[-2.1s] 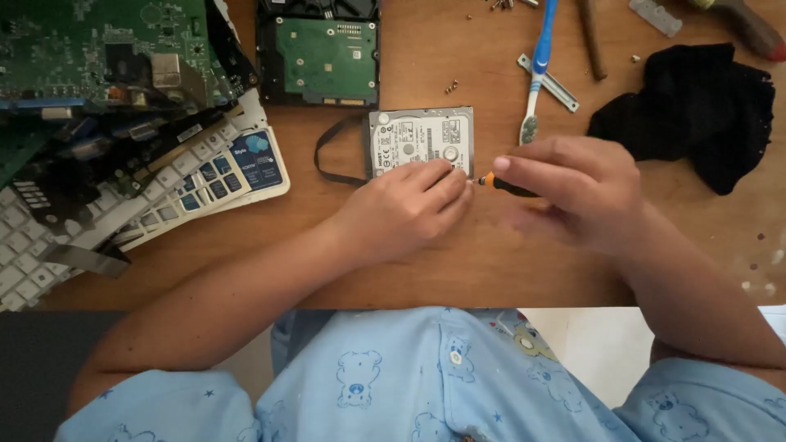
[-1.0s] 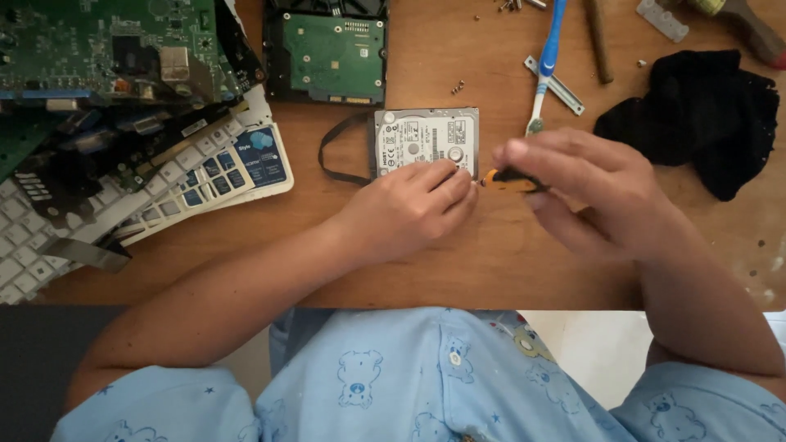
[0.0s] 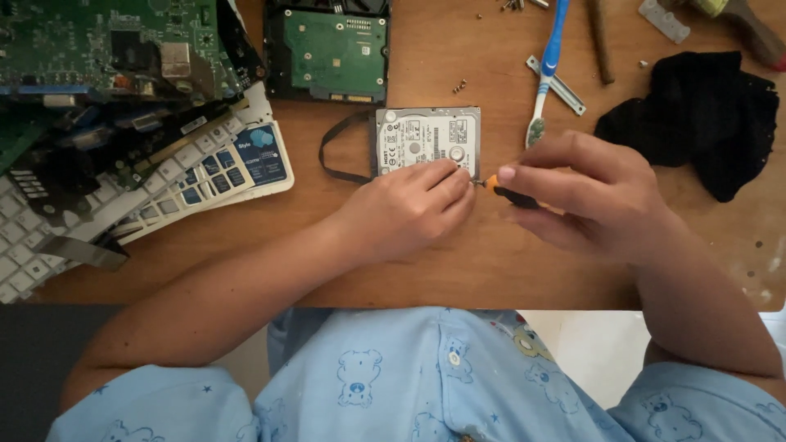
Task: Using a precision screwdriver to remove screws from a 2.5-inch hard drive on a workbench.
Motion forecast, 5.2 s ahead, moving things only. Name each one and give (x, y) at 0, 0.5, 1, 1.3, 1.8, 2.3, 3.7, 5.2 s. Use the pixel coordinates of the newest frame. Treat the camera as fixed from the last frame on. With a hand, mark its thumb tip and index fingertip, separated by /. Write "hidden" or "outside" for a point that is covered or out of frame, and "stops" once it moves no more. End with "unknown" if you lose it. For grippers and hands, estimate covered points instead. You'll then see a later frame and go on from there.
orange and black precision screwdriver: (516, 194) (516, 185) (523, 177) (515, 174) (524, 187) (523, 173) (527, 188) (517, 182)
left hand: (455, 186)/(463, 187) (455, 184)/(457, 187) (436, 185)/(440, 189) (436, 186)/(441, 186) (442, 186)/(447, 186) (443, 192)/(447, 188) unknown
right hand: (518, 211)/(508, 176) (495, 197)/(508, 158) (509, 174)/(561, 171) (507, 181)/(509, 166) (499, 200)/(519, 179) (526, 189)/(496, 156) (503, 189)/(510, 156) (516, 199)/(503, 163)

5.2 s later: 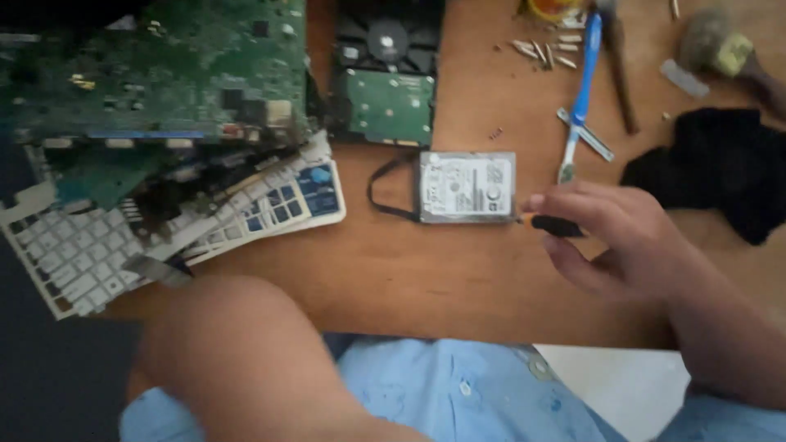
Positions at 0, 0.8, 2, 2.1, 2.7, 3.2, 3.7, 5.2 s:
orange and black precision screwdriver: (550, 223) (559, 208) (551, 224) (547, 227) (545, 217) (545, 219) (555, 201) (545, 207)
right hand: (549, 239)/(537, 207) (552, 229)/(564, 184) (549, 249)/(548, 213) (535, 251)/(550, 211) (544, 242)/(542, 199) (540, 247)/(551, 202) (559, 248)/(529, 209) (558, 241)/(530, 202)

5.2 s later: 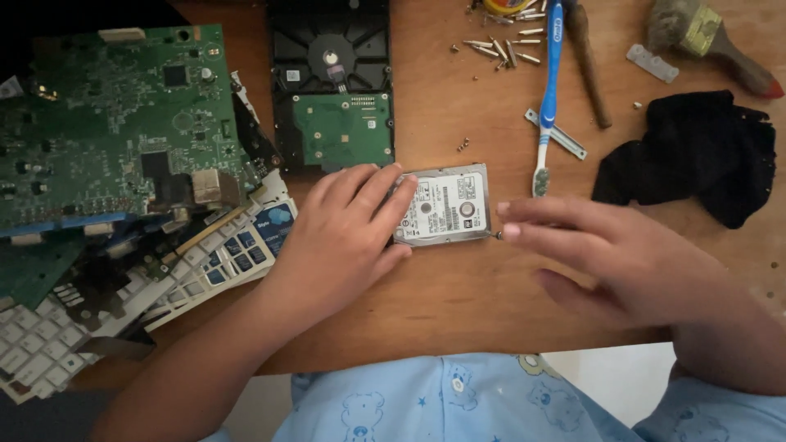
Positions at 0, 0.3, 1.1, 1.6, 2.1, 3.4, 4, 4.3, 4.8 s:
orange and black precision screwdriver: (528, 232) (520, 238) (559, 206) (597, 44) (614, 61) (596, 63) (593, 66) (591, 68) (580, 77)
left hand: (404, 250)/(409, 182) (403, 250)/(408, 182) (404, 256)/(409, 190) (414, 197)/(418, 166) (434, 79)/(462, 78) (381, 187)/(389, 201) (411, 156)/(430, 168) (415, 153)/(435, 169) (409, 156)/(424, 170)
right hand: (544, 265)/(512, 231) (541, 267)/(512, 238) (562, 210)/(558, 177) outside/(631, 15) (663, 16)/(660, 30) (643, 19)/(640, 32) (639, 23)/(639, 34) (633, 27)/(639, 31) (617, 36)/(628, 39)

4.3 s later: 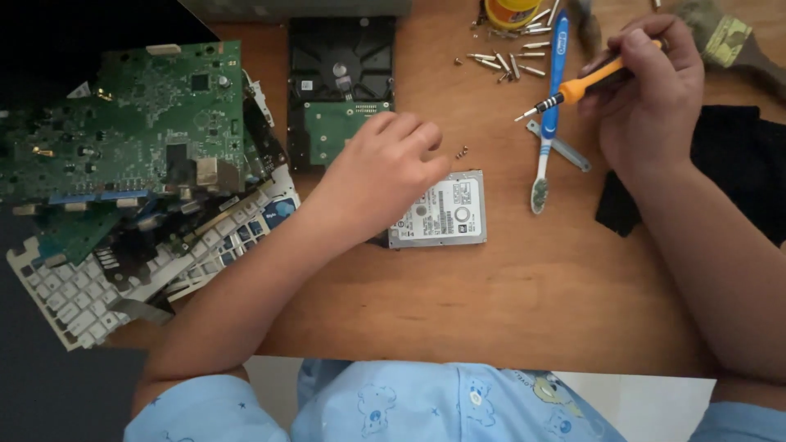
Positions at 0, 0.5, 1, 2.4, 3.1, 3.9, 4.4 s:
orange and black precision screwdriver: (587, 81) (574, 90) (541, 123) (501, 154) (501, 156) (501, 155) (503, 163)
left hand: (407, 158)/(423, 173) (403, 161)/(415, 175) (428, 158)/(416, 174) stops
right hand: (628, 40)/(635, 44) (610, 49)/(620, 52) (563, 93)/(573, 91) (510, 153)/(522, 134) (510, 158)/(522, 137) (512, 152)/(523, 133) (517, 163)/(529, 146)

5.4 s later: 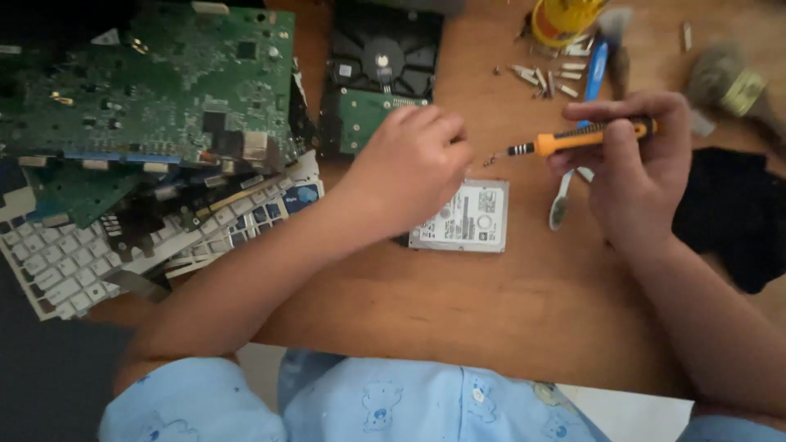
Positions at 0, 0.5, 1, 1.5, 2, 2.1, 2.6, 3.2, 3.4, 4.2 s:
orange and black precision screwdriver: (575, 138) (565, 139) (516, 157) (511, 161) (508, 162) (508, 162) (499, 164) (498, 165) (494, 160) (487, 186)
left hand: (452, 164)/(448, 172) (443, 264)/(442, 208) (430, 238)/(442, 206) (430, 231)/(440, 203) (430, 228)/(440, 204) (430, 228)/(440, 203) (430, 230)/(441, 204) (433, 236)/(441, 205) (439, 245)/(444, 205) (435, 255)/(445, 211)
right hand: (609, 126)/(618, 118) (570, 147)/(603, 105) (511, 176)/(545, 132) (506, 177)/(538, 135) (504, 178)/(534, 138) (504, 177)/(533, 138) (492, 191)/(539, 129) (511, 187)/(524, 142) (525, 185)/(507, 136) (467, 202)/(482, 171)

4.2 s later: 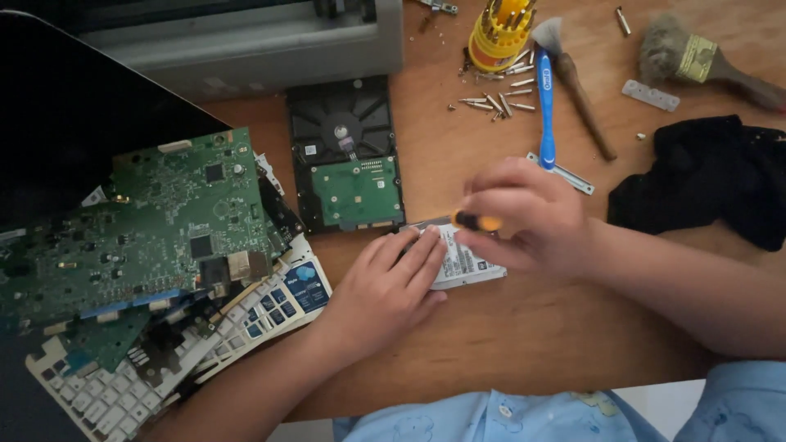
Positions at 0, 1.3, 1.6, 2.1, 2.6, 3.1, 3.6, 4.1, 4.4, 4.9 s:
orange and black precision screwdriver: (472, 221) (473, 225) (471, 224) (468, 224) (461, 222) (458, 232) (457, 226) (457, 228) (466, 199) (468, 215)
right hand: (457, 240)/(463, 208) (484, 236)/(443, 197) (456, 216)/(435, 196) (487, 235)/(447, 217) (469, 238)/(420, 184) (462, 242)/(417, 203) (464, 240)/(422, 192) (464, 239)/(418, 194) (462, 230)/(441, 195) (447, 237)/(479, 206)

